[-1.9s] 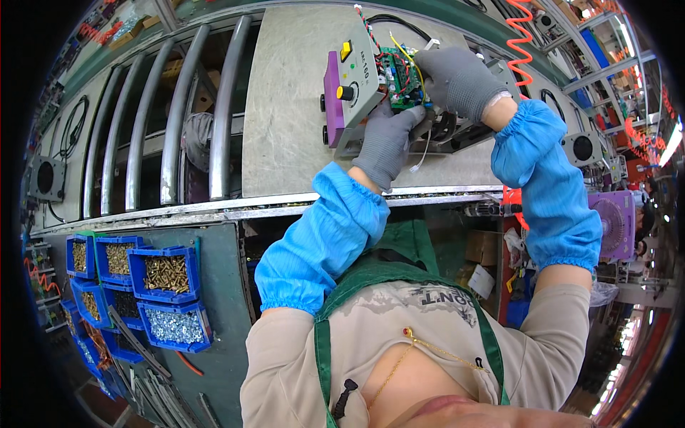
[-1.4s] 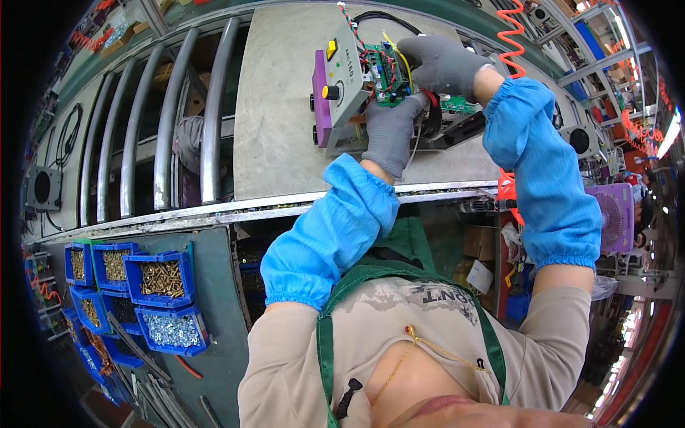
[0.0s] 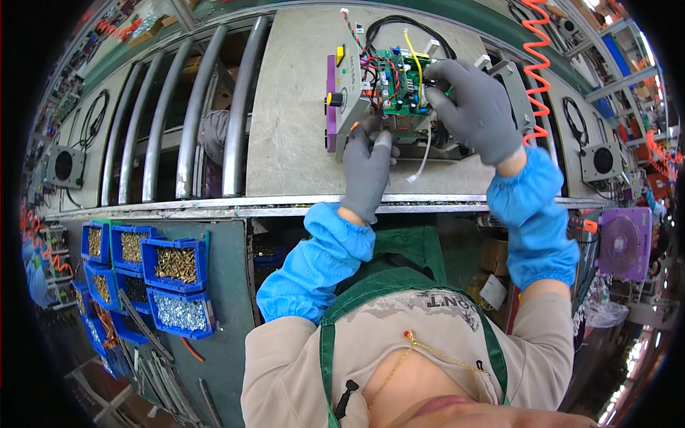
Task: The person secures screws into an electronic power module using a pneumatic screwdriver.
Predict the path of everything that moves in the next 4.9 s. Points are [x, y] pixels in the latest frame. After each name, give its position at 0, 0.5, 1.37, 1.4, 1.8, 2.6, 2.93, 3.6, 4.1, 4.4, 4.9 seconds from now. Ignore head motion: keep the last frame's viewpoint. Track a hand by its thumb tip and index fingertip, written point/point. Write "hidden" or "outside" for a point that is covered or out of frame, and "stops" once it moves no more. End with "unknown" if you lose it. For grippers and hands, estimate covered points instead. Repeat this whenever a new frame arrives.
twisted red and black wire with connector: [353, 32] [353, 32] [353, 32] [353, 32] [353, 32] [339, 38] [342, 43] [351, 61] [347, 63] [341, 63] [333, 62]
left hand: [394, 135]/[393, 126] [369, 118]/[371, 110] [347, 111]/[358, 103] [348, 112]/[358, 102] [356, 117]/[360, 102] [352, 126]/[359, 106] [355, 115]/[355, 99] [362, 119]/[355, 72] [374, 121]/[351, 81] [369, 122]/[349, 85] [361, 124]/[349, 87]
right hand: [431, 94]/[432, 84] [388, 107]/[366, 102] [372, 80]/[365, 73] [372, 81]/[366, 74] [378, 80]/[376, 71] [348, 19]/[334, 16] [365, 33]/[358, 30] [361, 61]/[360, 51] [365, 59]/[367, 47] [364, 59]/[366, 48] [357, 60]/[360, 50]

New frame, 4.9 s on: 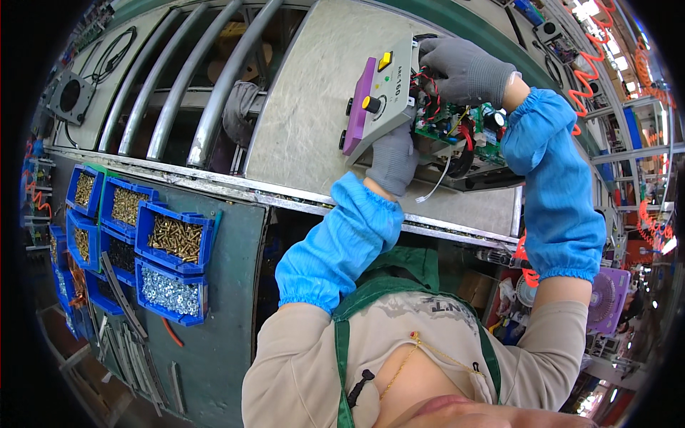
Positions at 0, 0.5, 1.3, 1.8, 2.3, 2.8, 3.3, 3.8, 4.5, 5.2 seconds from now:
white wire with connector: [439, 182] [439, 182] [391, 128] [402, 129] [418, 114] [427, 105] hidden hidden hidden hidden
left hand: [408, 142]/[411, 104] [405, 141]/[406, 104] [404, 145]/[388, 122] [399, 145]/[393, 129] [403, 119]/[424, 125] [407, 119]/[424, 116] [411, 124]/[424, 117] [417, 132]/[429, 120] [425, 144]/[429, 129] [395, 133]/[403, 127]
right hand: [431, 83]/[433, 73] [432, 82]/[430, 68] [418, 130]/[412, 112] [417, 132]/[416, 119] [432, 113]/[426, 102] [439, 88]/[439, 84] [441, 89]/[440, 82] [441, 86]/[439, 80] [438, 92]/[439, 85] [492, 244]/[500, 234]

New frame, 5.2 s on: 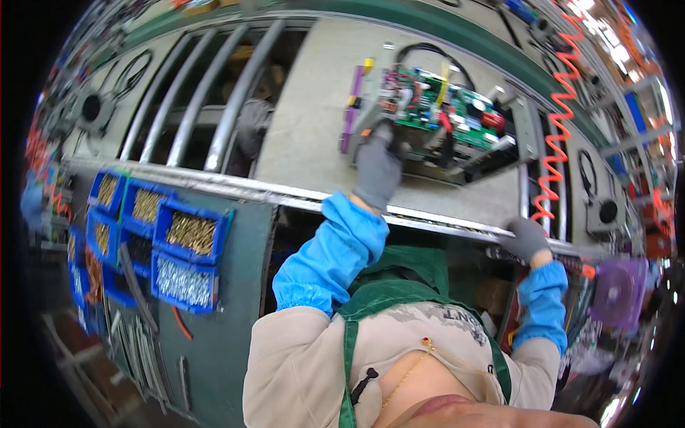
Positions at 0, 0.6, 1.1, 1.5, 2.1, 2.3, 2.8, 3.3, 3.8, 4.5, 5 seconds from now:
silver pneumatic screwdriver: [507, 254] [505, 257] [418, 263] [414, 254] [412, 260] [400, 250] [407, 248] [383, 252] [414, 246] [443, 249] [515, 252]
long gray metal support bar: [135, 285] [135, 285] [135, 285] [135, 285] [135, 285] [135, 285] [135, 285] [135, 285] [135, 265] [132, 260] [214, 98]
brass screw: hidden hidden hidden hidden hidden [322, 175] [333, 168] [309, 150] [367, 127] [402, 122] hidden
left hand: [395, 131]/[403, 127] [482, 247]/[497, 220] [379, 236]/[380, 219] [187, 218]/[186, 216] [245, 189]/[249, 174] [309, 174]/[316, 170] [322, 161]/[330, 161] [218, 208]/[210, 192] [142, 278]/[136, 278] [135, 272]/[133, 273] [219, 118]/[219, 93]
right hand: [500, 241]/[508, 232] [536, 258]/[534, 247] [451, 261]/[421, 247] [455, 235]/[414, 237] [443, 275]/[418, 220] [423, 283]/[406, 221] [419, 284]/[409, 219] [414, 273]/[396, 206] [438, 264]/[431, 194] [461, 263]/[456, 199] [520, 281]/[523, 212]

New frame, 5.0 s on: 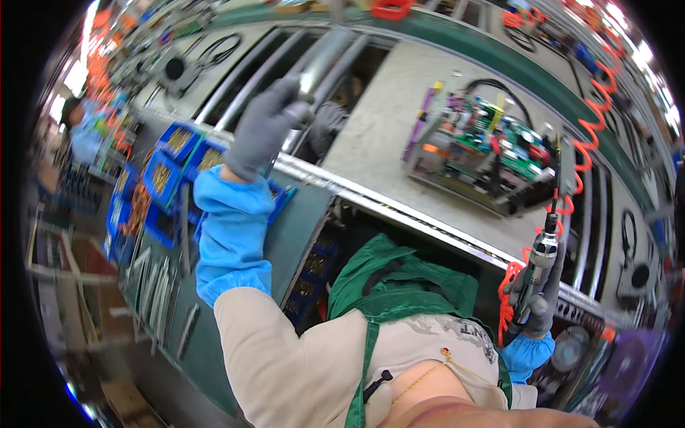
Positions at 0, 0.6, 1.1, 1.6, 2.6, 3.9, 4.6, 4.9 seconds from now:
silver pneumatic screwdriver: [538, 265] [569, 308] [559, 303] [536, 298] [532, 287] [543, 282] [535, 289] [534, 285]
long gray metal support bar: [305, 83] [517, 147] [509, 142] [512, 150] [511, 150] [530, 159] stops
brass screw: hidden hidden [613, 199] [571, 202] [553, 184] hidden [566, 193] [562, 192]
left hand: [305, 101]/[307, 83] [531, 162]/[543, 158] [516, 154]/[532, 147] [520, 157]/[534, 152] [518, 155]/[533, 153] [222, 224]/[218, 220] [427, 143]/[434, 135] [553, 150]/[555, 149]
right hand: [540, 301]/[555, 243] [559, 333]/[583, 293] [558, 331]/[576, 290] [525, 327]/[551, 280] [541, 315]/[540, 268] [545, 313]/[545, 273] [543, 312]/[553, 271] [539, 315]/[548, 271]

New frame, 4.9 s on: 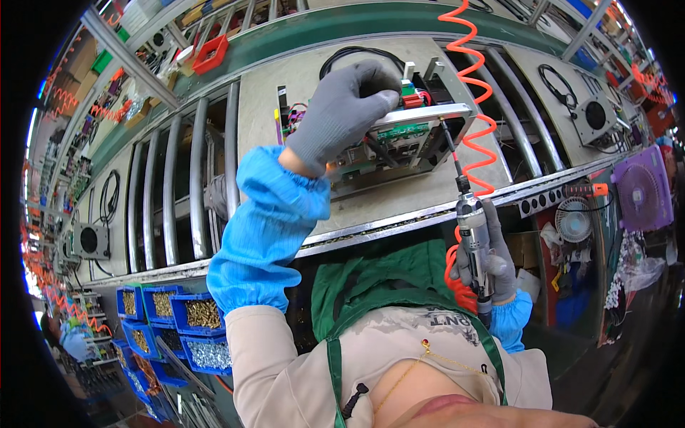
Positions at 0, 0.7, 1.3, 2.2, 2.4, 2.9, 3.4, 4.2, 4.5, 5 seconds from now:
silver pneumatic screwdriver: [473, 231] [472, 231] [471, 232] [471, 233] [471, 237] [473, 229] [475, 231] [478, 244] [455, 245] [447, 251]
long gray metal support bar: [385, 119] [394, 120] [397, 116] [395, 116] [395, 118] [397, 115] [378, 121] [387, 142] stops
left hand: [389, 96]/[395, 89] [426, 105]/[437, 90] [420, 116]/[440, 95] [426, 117]/[437, 100] [426, 121]/[432, 108] [417, 126]/[425, 97] [369, 141]/[361, 109] [376, 229]/[375, 199] [208, 310]/[200, 312] [204, 308]/[194, 306]
right hand: [494, 262]/[484, 201] [488, 263]/[480, 202] [484, 266]/[482, 203] [478, 267]/[479, 205] [481, 269]/[479, 206] [483, 266]/[481, 203] [492, 256]/[484, 199] [494, 270]/[458, 225] [485, 265]/[446, 238] [472, 285]/[445, 216]

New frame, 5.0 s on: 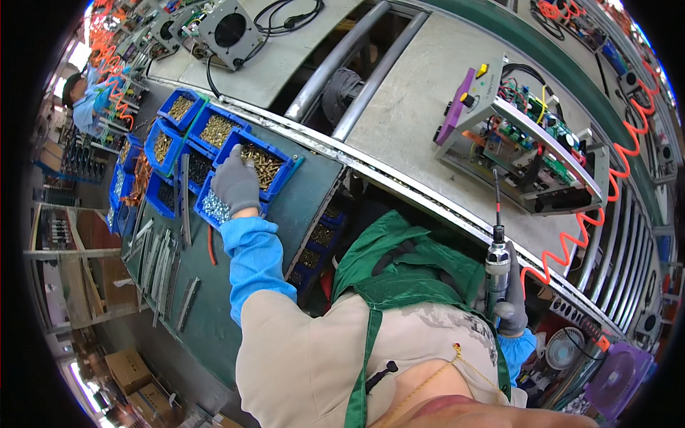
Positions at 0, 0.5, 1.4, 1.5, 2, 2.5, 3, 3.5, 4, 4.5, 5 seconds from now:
silver pneumatic screwdriver: [497, 270] [478, 261] [456, 254] [460, 257] [484, 254] [517, 288] [531, 278] [537, 281] [533, 281] [559, 287] [581, 287]
brass screw: hidden [457, 160] [439, 157] [449, 166] [502, 172] [550, 179] [562, 177] [566, 175] [563, 173] [576, 175] [585, 174]
left hand: [252, 160]/[244, 152] [451, 149]/[457, 141] [444, 148]/[453, 139] [441, 149]/[451, 139] [215, 189]/[212, 188] [213, 190]/[208, 185] [302, 110]/[307, 101] [581, 153]/[579, 149] [574, 161]/[574, 158] stops
right hand: [501, 307]/[509, 245] [466, 300]/[486, 240] [446, 291]/[467, 232] [448, 293]/[469, 232] [472, 290]/[495, 231] [495, 320]/[530, 268] [518, 308]/[543, 259] [521, 307]/[548, 262] [517, 308]/[544, 262] [567, 310]/[566, 271] [565, 306]/[582, 253]

